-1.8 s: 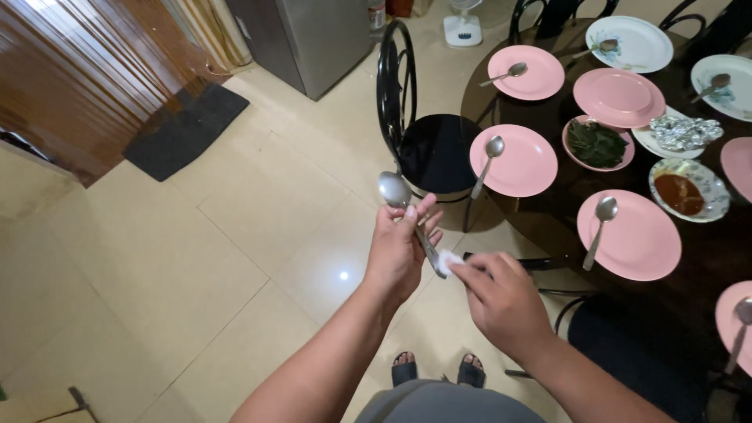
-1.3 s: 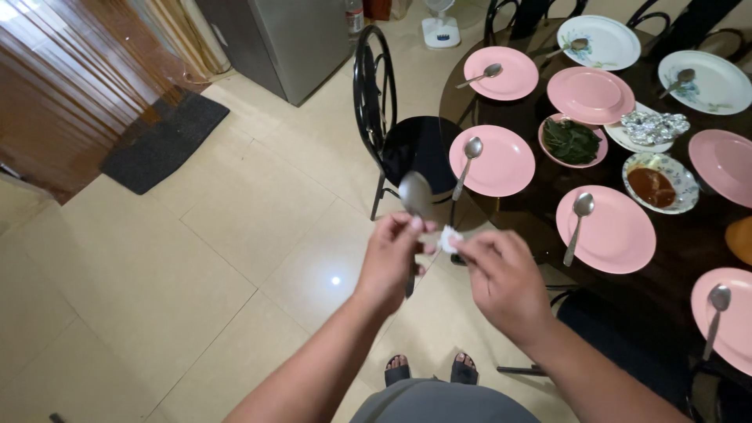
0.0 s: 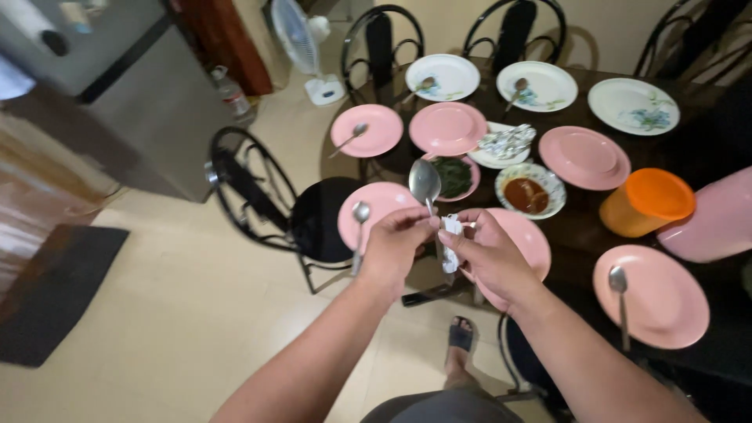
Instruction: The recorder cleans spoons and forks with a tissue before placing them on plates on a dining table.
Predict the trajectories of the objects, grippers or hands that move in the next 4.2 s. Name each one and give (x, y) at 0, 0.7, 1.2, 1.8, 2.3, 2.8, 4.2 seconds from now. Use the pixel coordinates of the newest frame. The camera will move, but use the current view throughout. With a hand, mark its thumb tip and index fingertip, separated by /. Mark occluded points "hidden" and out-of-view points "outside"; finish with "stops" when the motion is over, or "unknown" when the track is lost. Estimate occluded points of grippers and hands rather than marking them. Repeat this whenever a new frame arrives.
metal spoon: (432, 211) (576, 107) (597, 118) (608, 110) (608, 110) (608, 110) hidden
crumpled white tissue: (451, 241) (652, 125) (673, 140) (682, 143) (692, 138) (699, 195) hidden
left hand: (432, 223)/(432, 217) (582, 112)/(590, 106) (601, 116)/(600, 113) (594, 119)/(584, 107) (526, 62)/(548, 69) (402, 84)/(453, 89) unknown
right hand: (445, 235)/(451, 223) (651, 126)/(654, 113) (674, 139)/(676, 134) (685, 143)/(688, 140) (706, 135)/(703, 131) (712, 218)/(728, 187) unknown

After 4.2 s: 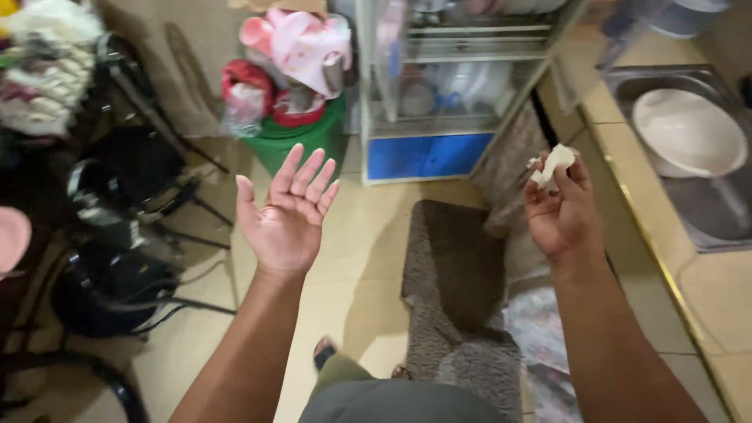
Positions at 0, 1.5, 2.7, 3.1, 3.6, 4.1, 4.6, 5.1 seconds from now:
crumpled white tissue: (553, 166) (512, 39) (466, 0) outside outside (365, 135) (335, 315) (334, 370)
metal fork: hidden hidden hidden hidden (470, 15) (370, 206) (384, 369) (372, 365)
left hand: (236, 180)/(298, 147) (412, 48)/(423, 39) outside outside outside (329, 200)/(329, 201) (372, 371)/(342, 374) (366, 363)/(358, 362)
right hand: (563, 165)/(566, 151) (544, 32)/(524, 27) outside outside outside (375, 130)/(352, 112) (336, 307)/(312, 312) (346, 339)/(337, 361)

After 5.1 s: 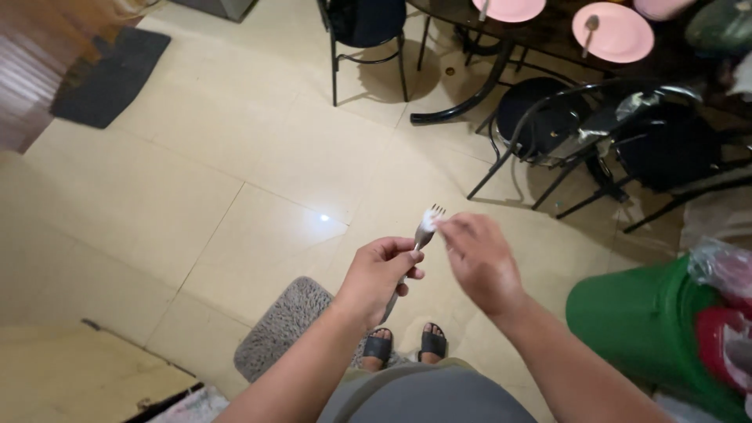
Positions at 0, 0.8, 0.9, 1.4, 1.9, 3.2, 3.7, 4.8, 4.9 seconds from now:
crumpled white tissue: (430, 220) (437, 191) (429, 173) (326, 132) (275, 127) (242, 159) (285, 94) (283, 91) (278, 86)
metal fork: (411, 258) (428, 240) (414, 234) (317, 187) (281, 167) (259, 117) (257, 140) (260, 152) (257, 153)
left hand: (416, 253)/(419, 248) (432, 238)/(436, 233) (416, 231)/(421, 225) (319, 179)/(328, 174) (279, 169)/(290, 154) (218, 131)/(264, 116) (251, 152)/(273, 151) (251, 163)/(265, 175) (249, 161)/(264, 173)
right hand: (449, 241)/(437, 224) (463, 208)/(440, 194) (451, 190)/(432, 172) (352, 154)/(329, 133) (301, 141)/(277, 127) (272, 173)/(231, 158) (294, 106)/(290, 92) (298, 105)/(286, 89) (292, 101)/(281, 84)

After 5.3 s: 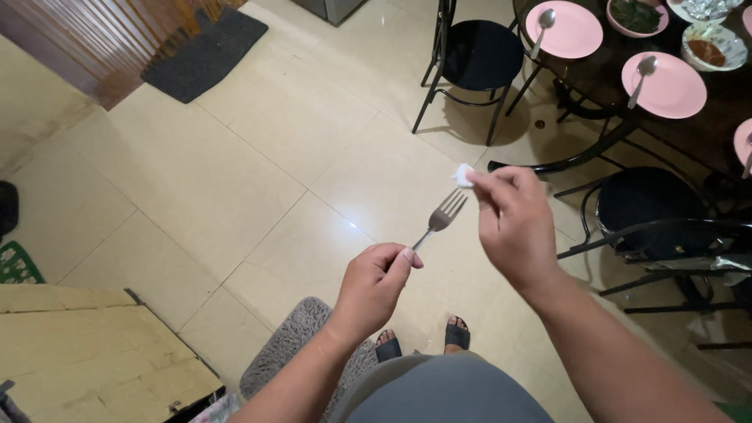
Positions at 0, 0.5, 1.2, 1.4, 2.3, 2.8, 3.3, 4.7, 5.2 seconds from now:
crumpled white tissue: (464, 175) (453, 195) (434, 229) (455, 201) (485, 176) (463, 194) (409, 226) (479, 84) (503, 70)
metal fork: (418, 242) (425, 241) (422, 239) (426, 242) (428, 244) (434, 230) (417, 204) (472, 73) (494, 61)
left hand: (409, 253)/(415, 265) (415, 252)/(424, 264) (413, 249)/(423, 260) (415, 254)/(424, 263) (417, 257)/(426, 266) (421, 243)/(436, 246) (352, 202)/(426, 206) (479, 114)/(482, 96) (496, 92)/(500, 80)
right hand: (477, 195)/(470, 175) (476, 214)/(463, 196) (447, 247)/(437, 232) (469, 219)/(461, 202) (499, 192)/(493, 178) (476, 218)/(469, 195) (428, 253)/(411, 230) (499, 101)/(484, 79) (524, 82)/(508, 64)

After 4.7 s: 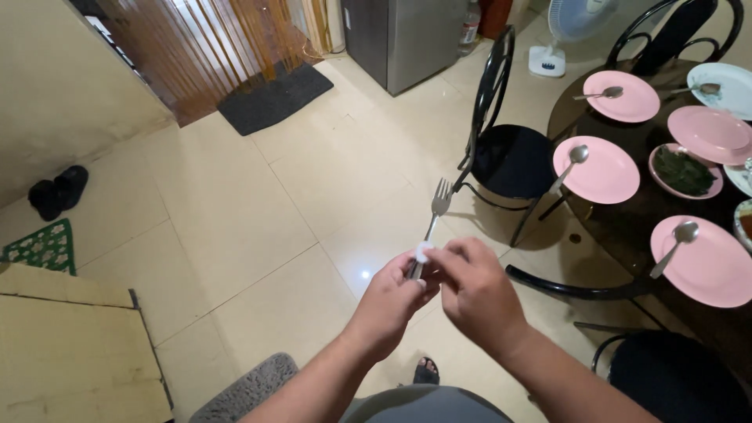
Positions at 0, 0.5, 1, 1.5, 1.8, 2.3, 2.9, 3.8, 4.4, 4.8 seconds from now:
crumpled white tissue: (423, 253) (460, 238) (452, 202) (448, 187) (422, 191) (459, 157) (397, 216) (536, 203) (692, 330) outside
metal fork: (429, 231) (465, 218) (451, 205) (438, 202) (438, 198) (438, 197) (430, 191) (452, 199) (630, 264) outside
left hand: (423, 277)/(437, 254) (455, 254)/(468, 237) (436, 234)/(453, 225) (420, 224)/(438, 218) (418, 220)/(437, 216) (416, 218)/(435, 215) (378, 198)/(434, 202) (422, 202)/(441, 217) (596, 273)/(603, 279) outside
right hand: (442, 274)/(426, 251) (481, 255)/(465, 235) (467, 223)/(455, 202) (461, 208)/(448, 185) (442, 213)/(427, 186) (470, 174)/(466, 157) (403, 236)/(403, 222) (534, 203)/(543, 194) (705, 332)/(702, 325) outside

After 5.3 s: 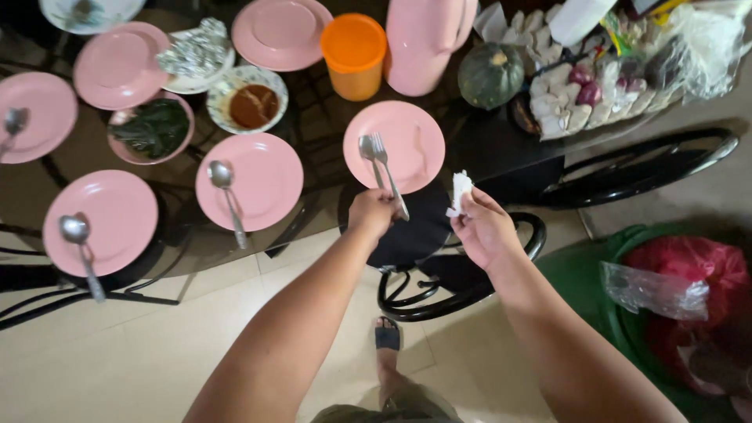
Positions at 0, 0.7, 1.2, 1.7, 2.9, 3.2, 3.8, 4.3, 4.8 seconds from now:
crumpled white tissue: (459, 194) (462, 188) (513, 212) (600, 410) outside outside outside outside outside
metal fork: (389, 176) (406, 162) (406, 162) (406, 162) hidden hidden hidden hidden hidden
left hand: (399, 202)/(397, 200) (400, 187)/(403, 184) (279, 237)/(324, 226) (192, 418)/(281, 385) outside outside outside outside outside
right hand: (465, 196)/(462, 184) (470, 188)/(464, 179) (518, 216)/(514, 197) outside/(618, 396) outside outside outside outside outside

